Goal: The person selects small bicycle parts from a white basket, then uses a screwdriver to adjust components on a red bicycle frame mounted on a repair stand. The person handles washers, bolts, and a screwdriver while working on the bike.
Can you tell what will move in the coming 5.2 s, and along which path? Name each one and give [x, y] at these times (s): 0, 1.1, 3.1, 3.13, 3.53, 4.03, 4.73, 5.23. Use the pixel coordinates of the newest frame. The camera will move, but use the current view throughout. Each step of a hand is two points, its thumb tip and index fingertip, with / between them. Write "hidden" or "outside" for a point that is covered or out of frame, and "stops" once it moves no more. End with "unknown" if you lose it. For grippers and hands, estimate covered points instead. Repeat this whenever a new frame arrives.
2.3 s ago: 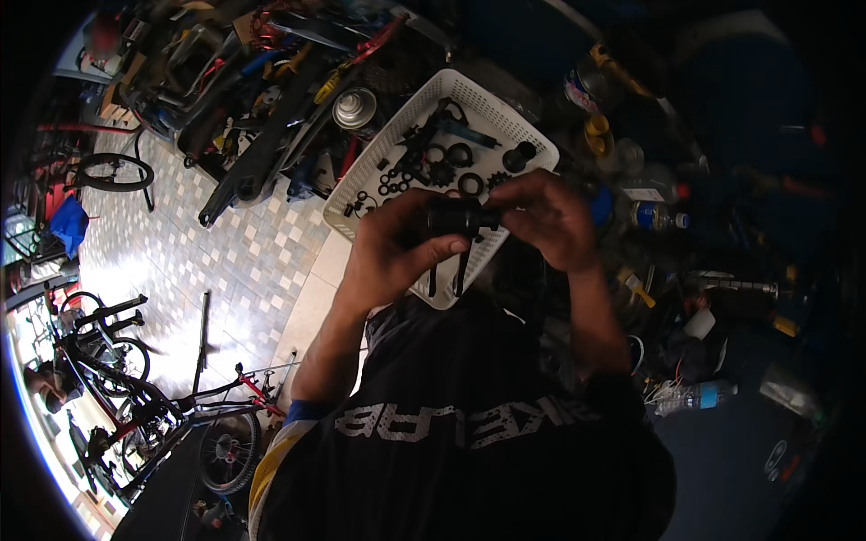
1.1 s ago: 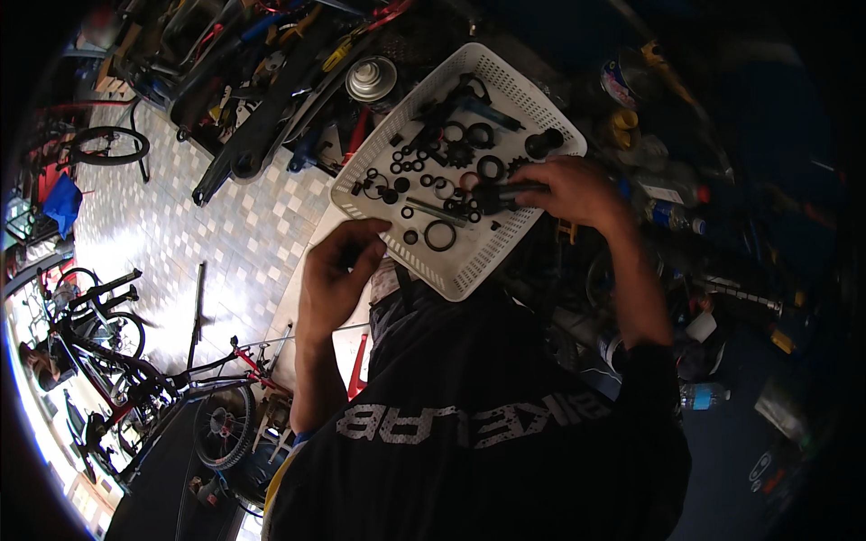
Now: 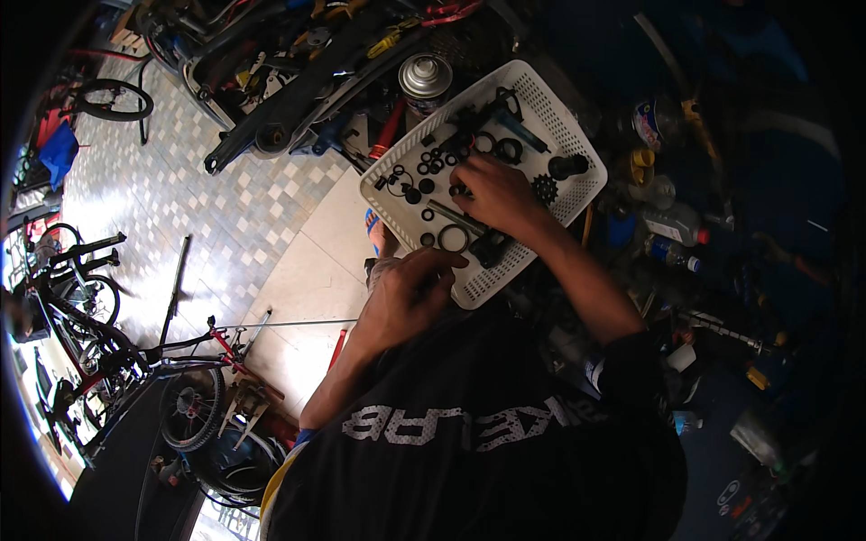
black linkage arm with pivot barrel: [470, 124] [470, 124] [519, 213] [519, 213] [517, 200] [512, 192] [516, 197] [519, 200]
left hand: [442, 280]/[456, 265] [453, 272]/[468, 258] [507, 232]/[507, 208] [505, 232]/[503, 210] [504, 225]/[497, 209] [503, 224]/[490, 206] [514, 232]/[505, 209] [513, 233]/[506, 221]
right hand: [456, 198]/[458, 180] [513, 157]/[505, 143] [538, 237]/[541, 217] [537, 234]/[541, 215] [534, 211]/[546, 194] [544, 217]/[547, 182] [554, 207]/[548, 185] [548, 219]/[554, 203]

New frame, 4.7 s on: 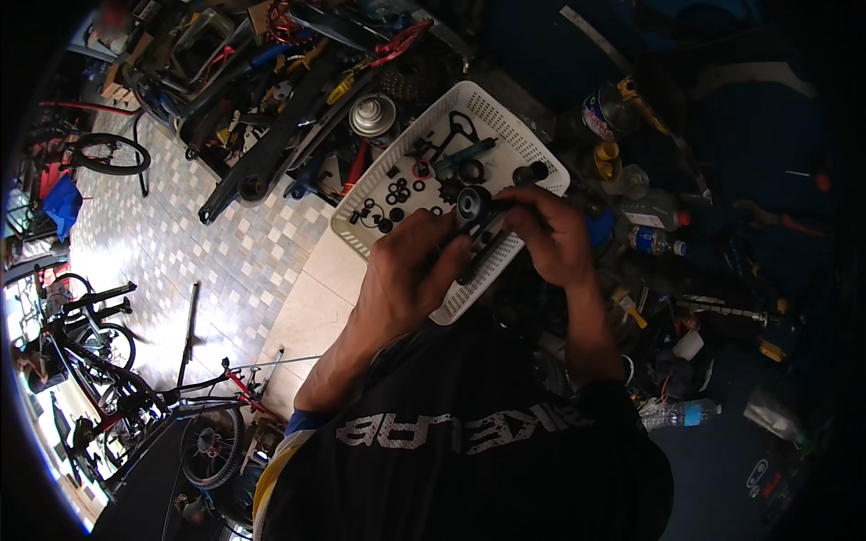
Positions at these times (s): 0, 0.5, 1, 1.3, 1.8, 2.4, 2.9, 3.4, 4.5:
black linkage arm with pivot barrel: [475, 212] [480, 216] [475, 209] [476, 231] [466, 268] [470, 256] [502, 130] [484, 140] [481, 135]
left hand: [464, 246]/[454, 226] [467, 246]/[461, 236] [456, 239]/[467, 244] [462, 256]/[464, 251] [445, 295]/[443, 253] [441, 298]/[441, 262] [328, 270]/[335, 261] [330, 270]/[335, 254] [327, 283]/[337, 258]
right hand: [506, 216]/[497, 196] [497, 228]/[502, 212] [474, 240]/[493, 216] [484, 248]/[495, 233] [483, 289]/[490, 288] [509, 246]/[513, 247] [504, 130]/[522, 139] [466, 115]/[485, 111] [433, 204]/[425, 196]

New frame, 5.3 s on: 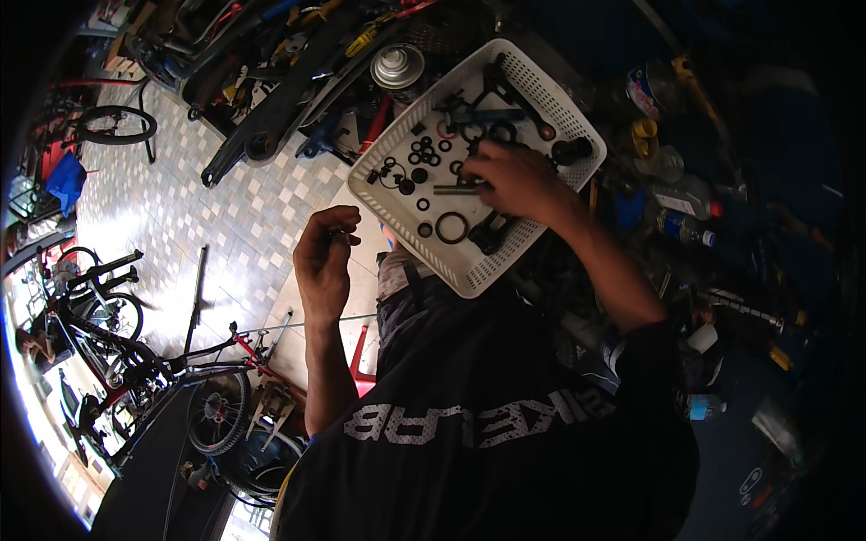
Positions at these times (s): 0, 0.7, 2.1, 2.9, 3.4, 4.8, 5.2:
silver metal axle: [460, 189] [479, 203] stops
red spacer ring: hidden [508, 158] [521, 161] [522, 159] hidden [527, 160] [527, 160]
left hand: [343, 236]/[352, 213] [460, 236]/[468, 223] [444, 208]/[452, 191] [457, 207]/[456, 195] [459, 211]/[456, 199] [464, 279]/[473, 279] [466, 197]/[468, 181]
right hand: [484, 192]/[472, 168] [521, 152]/[516, 140] [502, 170]/[507, 163] [503, 161]/[506, 159] [523, 165]/[508, 155] [484, 296]/[480, 284] [594, 220]/[602, 192]

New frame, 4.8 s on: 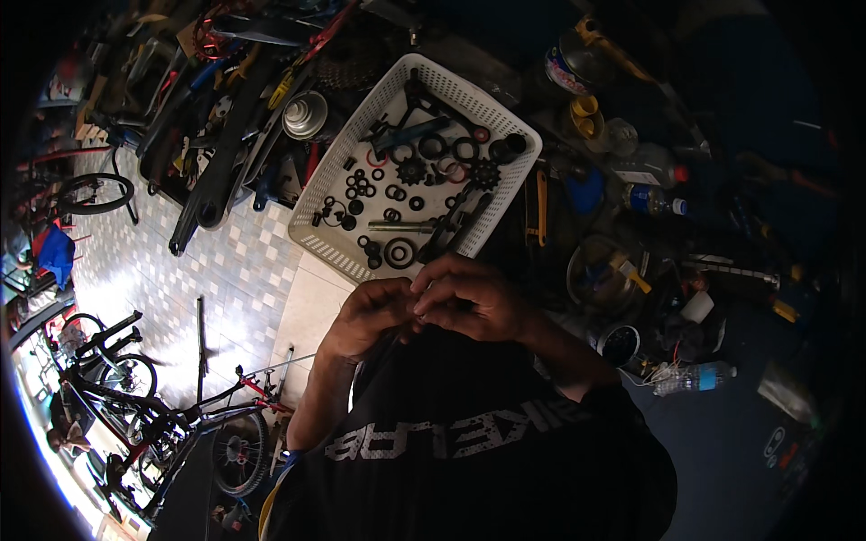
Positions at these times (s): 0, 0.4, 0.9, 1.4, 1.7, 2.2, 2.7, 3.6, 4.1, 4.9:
blue-handled screwdriver: [411, 133] [411, 133] [418, 130] [392, 160] [399, 222] [399, 225] [397, 222] [409, 203] [437, 174] [393, 195]
black pivot bolt: hidden hidden hidden hidden hidden hidden hidden [346, 210] [346, 210] [351, 239]
left hand: [411, 303]/[422, 301] [402, 223]/[402, 206] [380, 152]/[397, 132] [363, 185]/[370, 171] [358, 229]/[371, 211] [364, 242]/[374, 222] [332, 253]/[336, 238] [310, 262]/[309, 249] [303, 261]/[301, 249] [295, 263]/[294, 251]
right hand: [429, 319]/[421, 309] [533, 220]/[539, 188] [547, 209]/[536, 195] [553, 171]/[537, 155] [528, 156]/[503, 143] [461, 223]/[446, 215] [464, 219]/[450, 216] [435, 210]/[438, 189] [460, 178]/[463, 163] [360, 248]/[347, 230]

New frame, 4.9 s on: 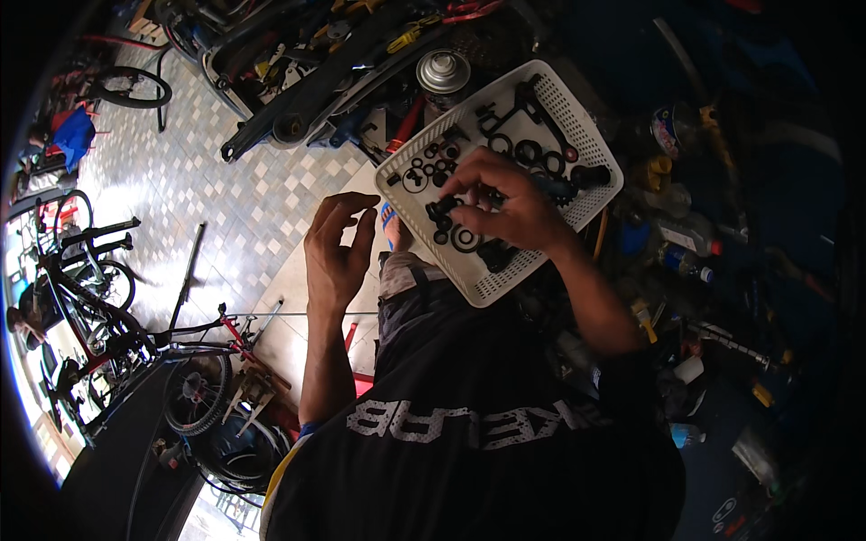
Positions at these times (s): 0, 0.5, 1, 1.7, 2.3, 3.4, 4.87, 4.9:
black pivot bolt: [442, 207] [443, 202] [439, 178] [454, 199] [522, 155] hidden hidden hidden
left hand: [368, 212]/[371, 199] [372, 209]/[376, 197] [370, 209]/[372, 198] [410, 219]/[417, 205] [385, 216]/[388, 202] [387, 208]/[387, 192] [383, 222]/[385, 208] [383, 221]/[386, 207]
right hand: [454, 219]/[443, 197] [452, 215]/[450, 194] [443, 188]/[444, 169] [464, 212]/[464, 191] [508, 164]/[512, 148] [481, 183]/[485, 171] [467, 181]/[482, 162] [468, 180]/[482, 161]

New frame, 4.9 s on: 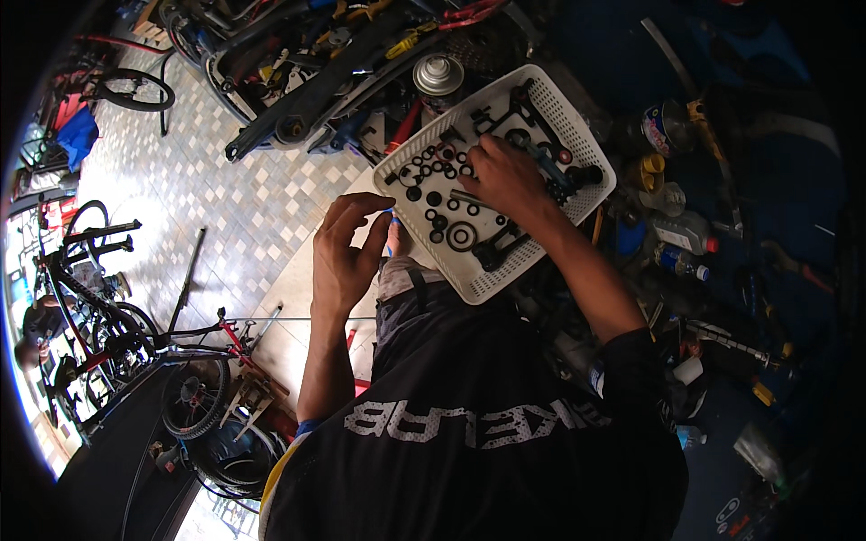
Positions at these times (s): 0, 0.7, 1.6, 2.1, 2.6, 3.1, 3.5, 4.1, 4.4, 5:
black toothed jockey wheel: [497, 165] [497, 165] [497, 165] [497, 165] [497, 165] [497, 165] [500, 167] [499, 169] [481, 177] hidden
left hand: [381, 217]/[384, 203] [425, 215]/[430, 198] [394, 215]/[391, 198] [381, 257]/[368, 243] [418, 253]/[409, 237] [414, 220]/[421, 197] [482, 176]/[499, 164] [457, 178]/[493, 166] [449, 188]/[480, 177] [520, 186]/[548, 161]
right hand: [464, 181]/[479, 162] [468, 209]/[485, 193] [479, 173]/[486, 168] [477, 164]/[483, 159] [488, 160]/[499, 155] [559, 168]/[563, 164] [598, 195]/[601, 187] [596, 194]/[600, 186] [599, 191]/[601, 182] [600, 198]/[604, 189]

